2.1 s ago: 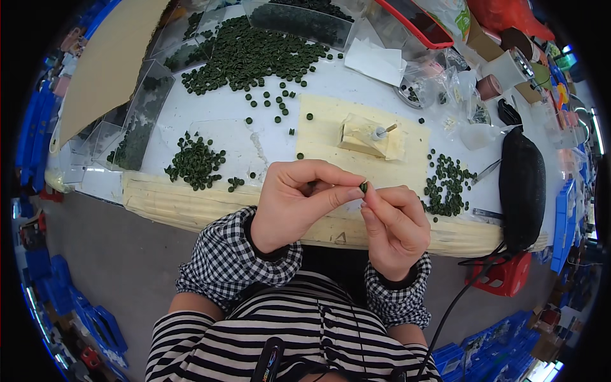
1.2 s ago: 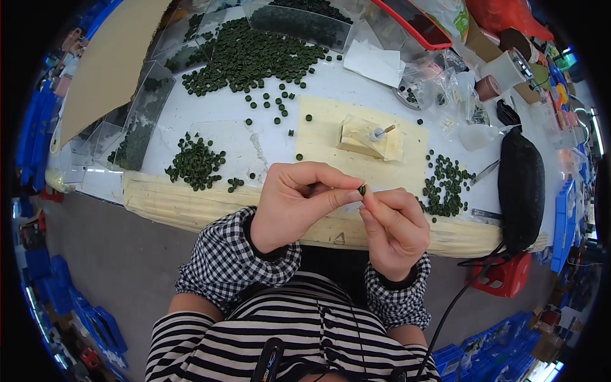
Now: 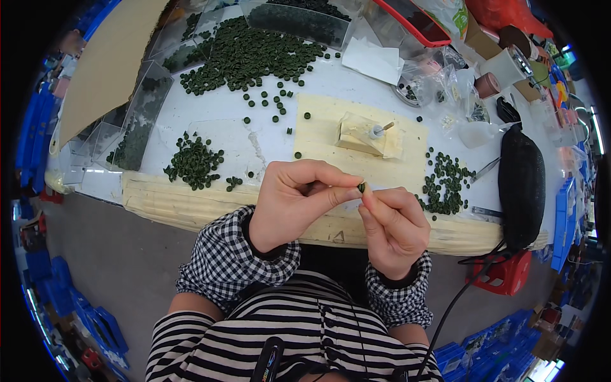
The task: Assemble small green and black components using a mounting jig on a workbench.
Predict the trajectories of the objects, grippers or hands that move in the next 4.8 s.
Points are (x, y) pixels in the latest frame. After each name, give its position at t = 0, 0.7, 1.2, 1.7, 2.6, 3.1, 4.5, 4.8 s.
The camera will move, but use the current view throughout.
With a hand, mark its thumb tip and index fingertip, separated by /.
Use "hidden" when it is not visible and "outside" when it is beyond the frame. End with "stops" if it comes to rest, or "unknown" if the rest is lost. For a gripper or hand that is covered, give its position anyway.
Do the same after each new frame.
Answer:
left hand: (348, 196)/(355, 183) (346, 194)/(353, 177) (346, 194)/(355, 178) (351, 193)/(360, 175) (349, 195)/(360, 181) (347, 193)/(358, 179) (298, 149)/(341, 155) (337, 154)/(362, 143)

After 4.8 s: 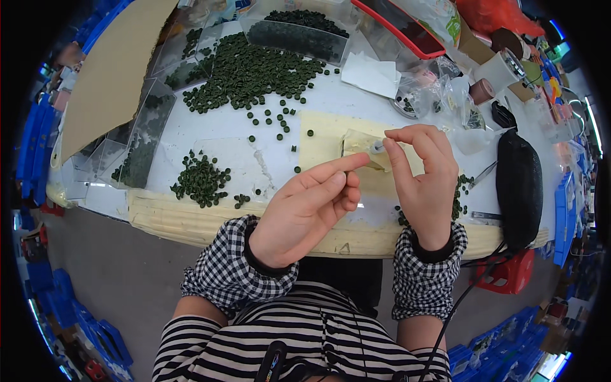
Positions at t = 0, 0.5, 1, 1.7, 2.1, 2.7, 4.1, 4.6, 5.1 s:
needle applicator with wooden handle: (387, 140) (390, 169) (385, 172) (404, 145) (382, 137) stops
small green cap: hidden (353, 175) (353, 180) (352, 177) (349, 173) (351, 177) (362, 193) stops
left hand: (340, 170)/(363, 157) (336, 169)/(359, 165) (338, 169)/(360, 174) (339, 171)/(355, 165) (336, 179)/(350, 163) (340, 182)/(352, 167) (350, 196)/(359, 188) (354, 202)/(362, 187) (355, 205)/(362, 192)
right hand: (391, 145)/(398, 135) (401, 163)/(404, 156) (394, 163)/(390, 160) (414, 143)/(419, 144) (413, 179)/(420, 171) (418, 202)/(422, 199) (367, 197)/(374, 192) (366, 208)/(372, 192) (364, 212)/(369, 196)

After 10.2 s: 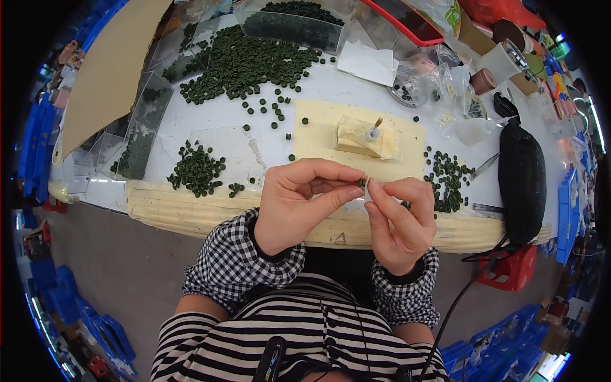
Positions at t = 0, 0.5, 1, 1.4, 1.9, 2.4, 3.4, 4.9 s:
small green cap: (363, 182) (360, 180) (364, 193) (357, 183) (351, 179) (351, 182) (297, 153) (297, 153)
small dark green disc insert: (365, 182) (363, 180) (365, 193) (358, 183) (351, 178) (351, 181) (297, 153) (297, 153)
left hand: (352, 194)/(358, 171) (351, 192)/(334, 125) (353, 195)/(350, 137) (349, 190)/(355, 161) (349, 190)/(349, 174) (347, 193)/(351, 177) (273, 175)/(275, 159) (277, 352)/(278, 340)

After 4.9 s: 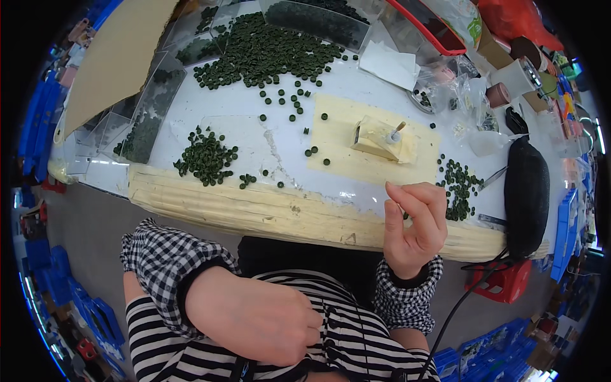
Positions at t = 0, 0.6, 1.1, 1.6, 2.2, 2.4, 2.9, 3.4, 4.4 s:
needle applicator with wooden handle: (400, 126) (400, 126) (400, 126) (400, 126) (400, 126) (400, 126) (401, 125) (398, 151) (411, 132)
small green cap: (281, 184) (282, 185) (283, 190) (320, 192) (375, 194) (363, 175) (349, 155) (356, 165) (352, 157)
left hand: (280, 351)/(281, 339) (268, 204)/(280, 187) (275, 195)/(279, 185) (315, 207)/(323, 200) (360, 194)/(376, 183) (347, 175)/(364, 161) (332, 152)/(351, 145) (341, 164)/(359, 152) (341, 161)/(354, 145)
right hand: (385, 201)/(391, 186) (437, 202)/(442, 194) (429, 197)/(433, 190) (417, 201)/(422, 194) (382, 198)/(390, 183) (374, 202)/(380, 171) (404, 133)/(411, 127) (399, 147)/(407, 140) (418, 130)/(426, 128)

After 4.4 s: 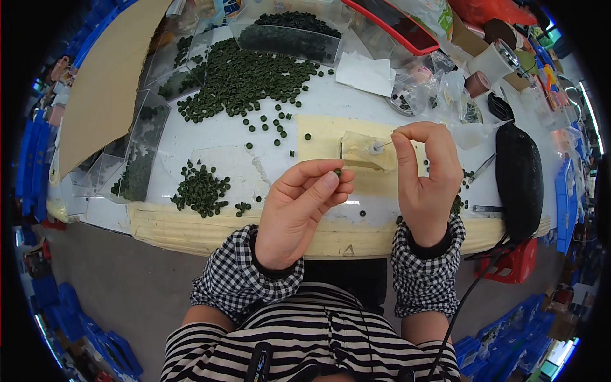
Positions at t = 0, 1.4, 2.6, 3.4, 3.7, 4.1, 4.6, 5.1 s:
small green cap: (337, 173) (341, 183) (348, 184) (351, 188) (353, 196) stops
small dark green disc insert: hidden (363, 174) (353, 182) (355, 187) (356, 194) stops
left hand: (327, 180)/(337, 162) (333, 189)/(343, 173) (340, 198)/(345, 177) (341, 198)/(344, 182) (343, 203)/(348, 189) stops
right hand: (397, 137)/(404, 135) (367, 181)/(371, 171) (358, 197)/(358, 182) (359, 206)/(360, 187) (359, 212)/(358, 193) stops

